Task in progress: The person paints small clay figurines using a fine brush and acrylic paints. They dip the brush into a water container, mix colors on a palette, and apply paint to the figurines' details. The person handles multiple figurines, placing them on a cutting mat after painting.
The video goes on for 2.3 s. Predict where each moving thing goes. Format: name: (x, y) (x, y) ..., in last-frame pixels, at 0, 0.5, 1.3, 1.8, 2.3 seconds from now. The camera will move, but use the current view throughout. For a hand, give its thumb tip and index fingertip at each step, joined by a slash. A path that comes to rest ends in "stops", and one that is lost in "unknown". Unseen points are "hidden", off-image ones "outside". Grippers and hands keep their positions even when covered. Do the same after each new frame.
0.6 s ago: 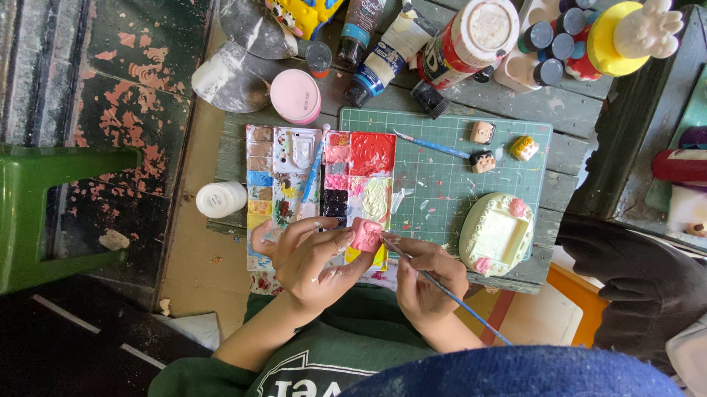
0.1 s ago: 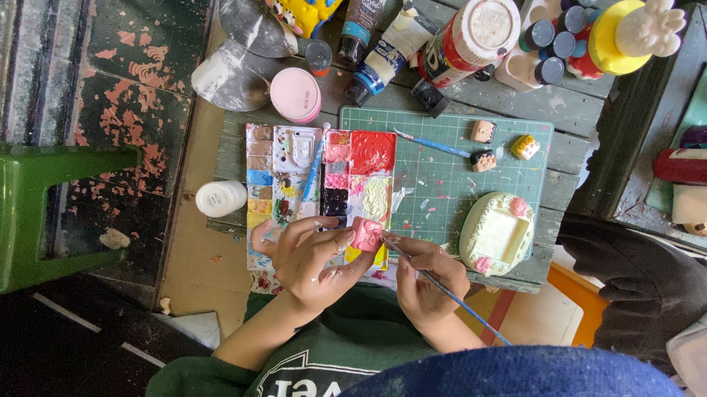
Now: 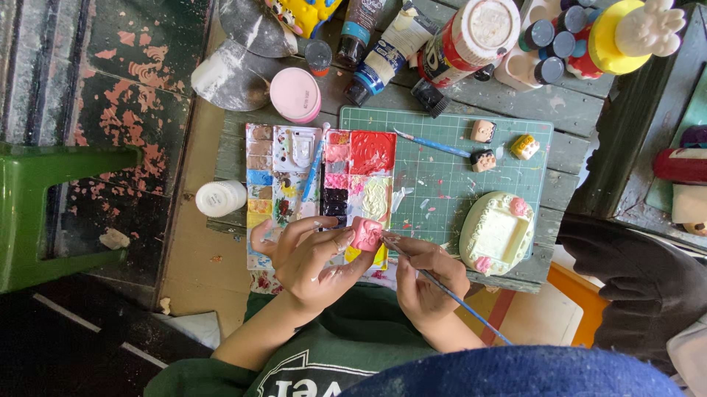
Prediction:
pink square clay figurine: (366, 235) (364, 234) (279, 207) (284, 207) (286, 207)
thin blue fine paintbrush: (445, 290) (456, 288) (397, 206) (388, 218) (385, 233)
left hand: (367, 236)/(350, 232) (369, 237)/(348, 233) (293, 214)/(258, 213) (298, 214)/(265, 213) (300, 212)/(268, 213)
right hand: (405, 254)/(418, 256) (411, 252)/(428, 252) (362, 195)/(373, 190) (358, 203)/(363, 195) (366, 210)/(359, 204)

